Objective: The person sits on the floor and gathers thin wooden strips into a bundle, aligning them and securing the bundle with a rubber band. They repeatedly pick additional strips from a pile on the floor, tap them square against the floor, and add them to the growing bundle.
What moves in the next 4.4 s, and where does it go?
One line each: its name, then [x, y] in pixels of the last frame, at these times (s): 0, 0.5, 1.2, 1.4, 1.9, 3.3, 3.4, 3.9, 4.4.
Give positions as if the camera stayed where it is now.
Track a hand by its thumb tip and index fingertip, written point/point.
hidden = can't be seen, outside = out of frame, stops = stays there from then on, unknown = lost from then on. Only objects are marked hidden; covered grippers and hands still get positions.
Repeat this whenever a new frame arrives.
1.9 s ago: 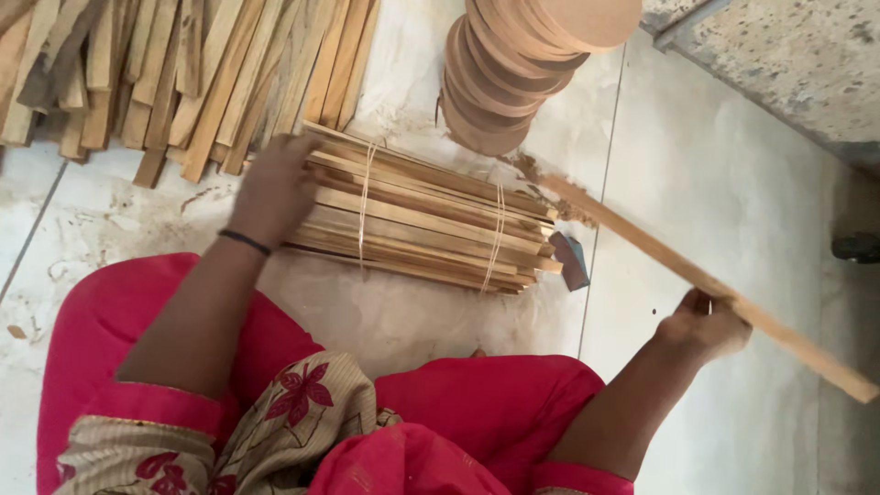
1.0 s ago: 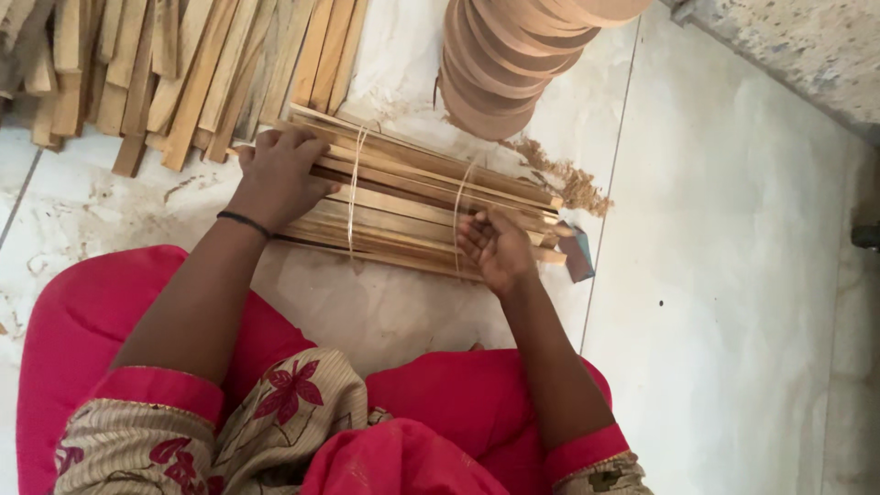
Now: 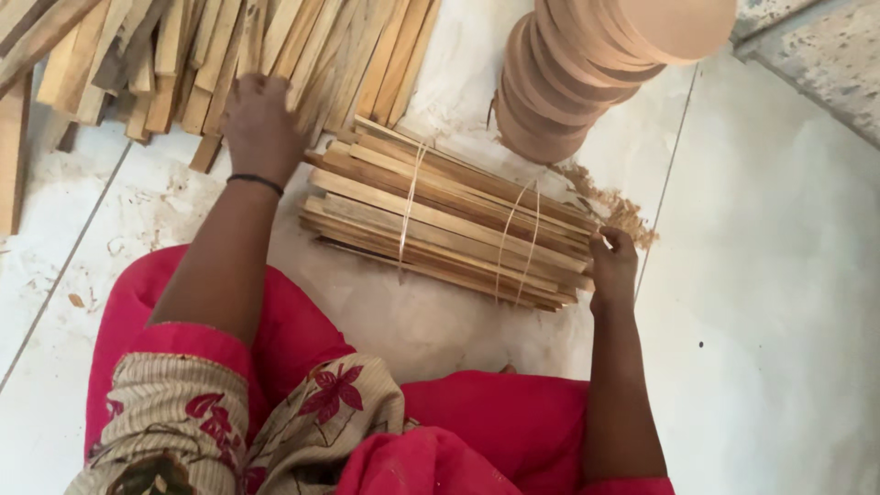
wooden strip with dark knot: hidden hidden [462, 265] [468, 302] [513, 228] [517, 188] [506, 184] [479, 188] [492, 180]
left hand: [298, 119]/[291, 87] [258, 86]/[248, 61] [400, 281]/[405, 279] [402, 276]/[407, 280] [375, 209]/[378, 207] [391, 207]/[388, 202] [387, 201]/[386, 193] [392, 177]/[370, 141] [415, 195]/[411, 153]
right hand: [594, 236]/[598, 230] [602, 237]/[604, 232] [628, 233]/[605, 210] [665, 260]/[682, 252] [689, 253]/[678, 248] [643, 248]/[644, 241] [622, 238]/[618, 229] [614, 223]/[613, 216] [615, 226]/[611, 217]

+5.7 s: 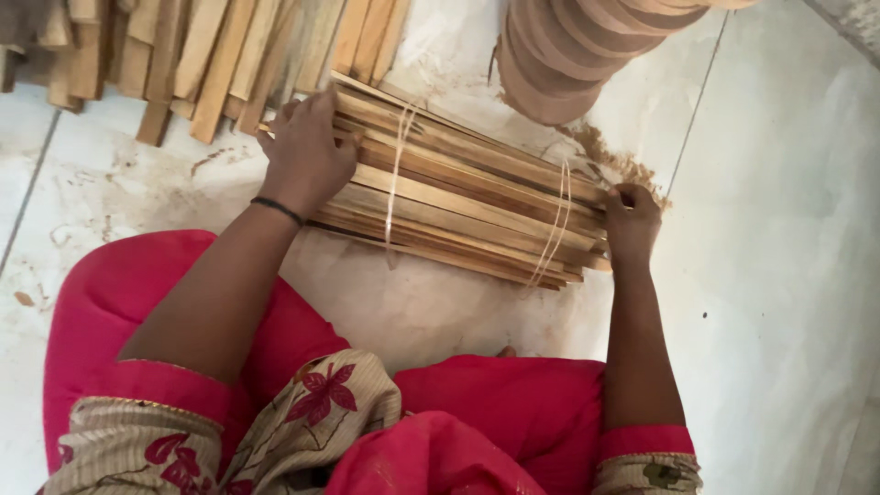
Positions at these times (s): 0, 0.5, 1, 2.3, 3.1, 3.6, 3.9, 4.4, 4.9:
pale wooden strip: hidden hidden outside [487, 160] hidden hidden hidden hidden hidden
light cream wooden strip: hidden hidden hidden hidden outside [393, 86] [672, 309] [663, 261] [466, 186]
left hand: [357, 139]/[330, 92] [239, 74]/[175, 37] [220, 71]/[225, 107] [366, 164]/[346, 157] [292, 71]/[253, 41] [301, 165]/[307, 156] [437, 254]/[435, 240] [366, 167]/[354, 168] [354, 162]/[331, 126]
right hand: [615, 192]/[617, 191] [627, 195]/[627, 195] [647, 205]/[640, 197] [556, 191]/[557, 188] [597, 188]/[595, 187] [588, 199]/[600, 169] [686, 253]/[692, 239] [744, 266]/[725, 265] [543, 197]/[510, 206]

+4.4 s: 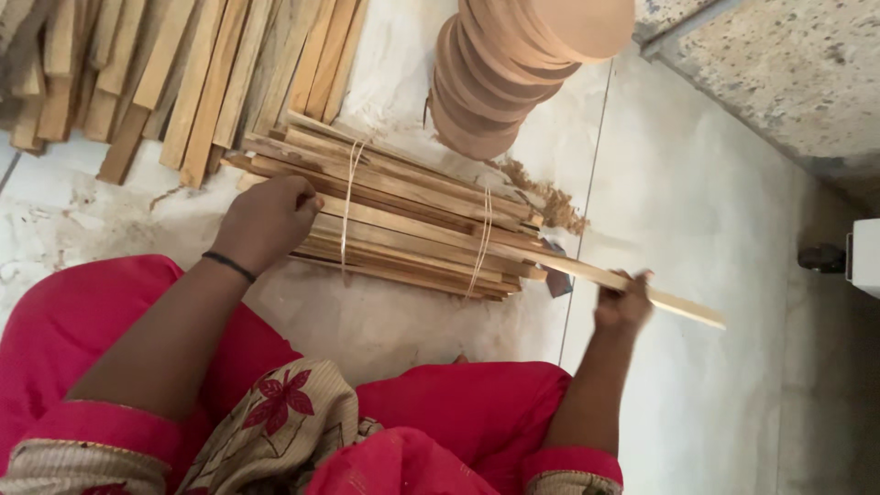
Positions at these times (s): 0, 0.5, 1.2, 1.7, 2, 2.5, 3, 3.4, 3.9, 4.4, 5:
light cream wooden strip: [584, 271] [406, 209] [390, 195] [386, 189] stops
orange-tan wooden strip: hidden hidden hidden [219, 52] [208, 68] [213, 63] [513, 193] [658, 287] [520, 240] [422, 225] [391, 203]
left hand: [317, 201]/[306, 203] [306, 199]/[284, 168] [286, 154]/[278, 140] [233, 114]/[211, 101] [234, 148]/[183, 109] [190, 136]/[172, 149] [345, 283]/[355, 271] [309, 180]/[303, 179] [344, 224]/[325, 215] [317, 211]/[310, 196] [210, 123]/[177, 99]
right hand: [649, 270]/[635, 271] [476, 221]/[449, 232] [489, 220]/[496, 216] [498, 216]/[501, 214] [496, 215]/[499, 212] [514, 208]/[514, 207] [559, 217]/[532, 191] [678, 281]/[678, 279] [558, 224]/[546, 224] [469, 231]/[451, 246] [494, 211]/[492, 217]

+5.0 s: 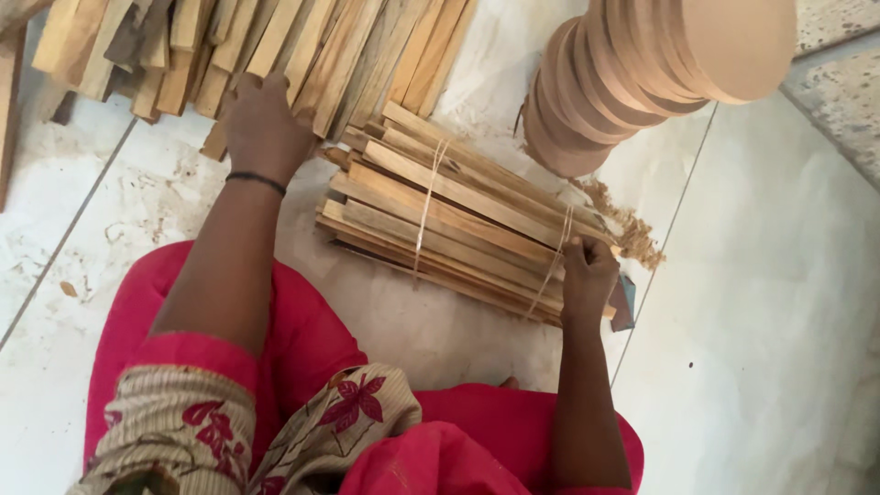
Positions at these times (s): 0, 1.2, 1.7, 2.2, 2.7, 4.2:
banded bundle of wooden strips: [465, 217] [486, 223] [486, 223] [483, 220] [483, 219] [491, 224]
dark-edged wooden strip: hidden [632, 298] [638, 315] [503, 250] [490, 229] [473, 246]
left hand: [312, 110]/[285, 83] [465, 282]/[461, 268] [369, 217]/[361, 209] [387, 204]/[373, 191] [382, 192]/[358, 182] [404, 244]/[398, 225]
right hand: [575, 238]/[571, 242] [671, 301]/[672, 295] [663, 315]/[661, 308] [528, 240]/[529, 233] [524, 241]/[511, 237] [551, 270]/[557, 243]

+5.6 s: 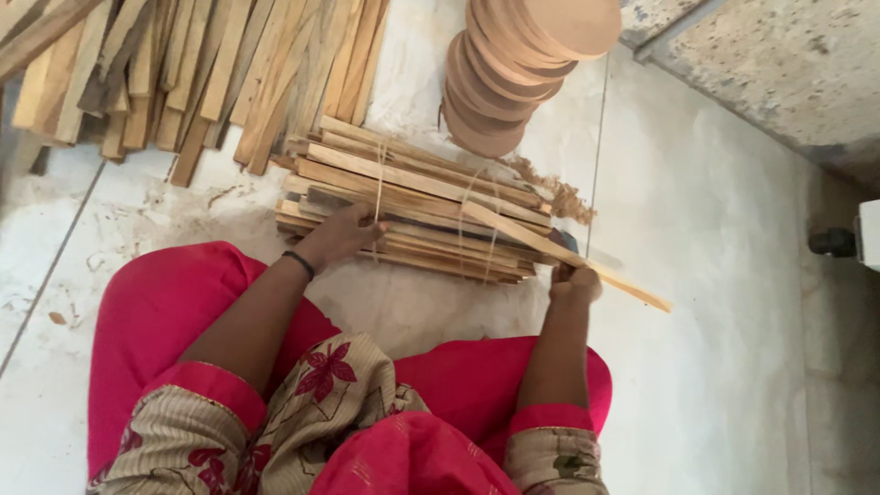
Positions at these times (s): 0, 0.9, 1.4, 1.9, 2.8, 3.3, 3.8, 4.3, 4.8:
yellowish wooden strip: [564, 254] [541, 249] [499, 227] [431, 217] [410, 227] hidden hidden hidden hidden
pale yellow wooden strip: hidden hidden hidden hidden [116, 51] [302, 79] [575, 262] [592, 266] [422, 218]
left hand: [391, 224]/[381, 219] [454, 258]/[451, 230] [443, 252]/[445, 244] [344, 214]/[354, 194] [119, 95]/[89, 80] [266, 194]/[271, 183] [426, 273]/[428, 260] [345, 196]/[339, 194] [346, 198]/[324, 185]
right hand: [584, 251]/[578, 239] [564, 241]/[555, 226] [526, 226]/[525, 222] [466, 224]/[459, 225] [514, 224]/[520, 223] [503, 214]/[503, 210] [601, 264]/[601, 254] [612, 263]/[608, 257] [474, 230]/[469, 230]

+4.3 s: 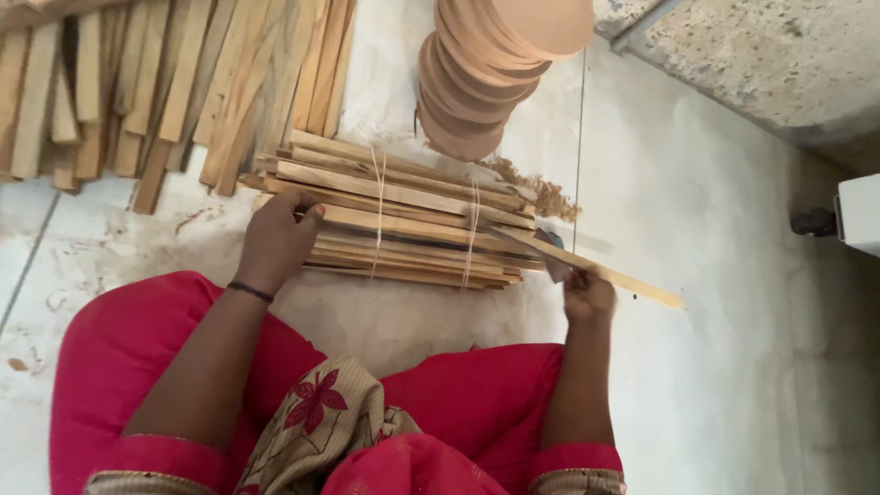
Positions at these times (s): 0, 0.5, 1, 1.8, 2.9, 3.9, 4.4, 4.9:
pale yellow wooden strip: [577, 263] [401, 227] hidden hidden hidden hidden hidden hidden
wide beige wooden strip: hidden [32, 107] [32, 107] [51, 76] [599, 245] [464, 204] [432, 187] [416, 209]
left hand: [318, 210]/[312, 208] [319, 212]/[296, 199] [292, 201]/[290, 188] [97, 147]/[61, 123] [336, 250]/[334, 233] [353, 212]/[350, 201] [351, 193]/[352, 185] [345, 194]/[347, 187]
right hand: [597, 259]/[593, 253] [456, 235]/[451, 235] [479, 228]/[476, 229] [482, 223]/[480, 225] [596, 229]/[597, 224] [496, 215]/[489, 217] [483, 216]/[471, 225] [551, 221]/[566, 224]

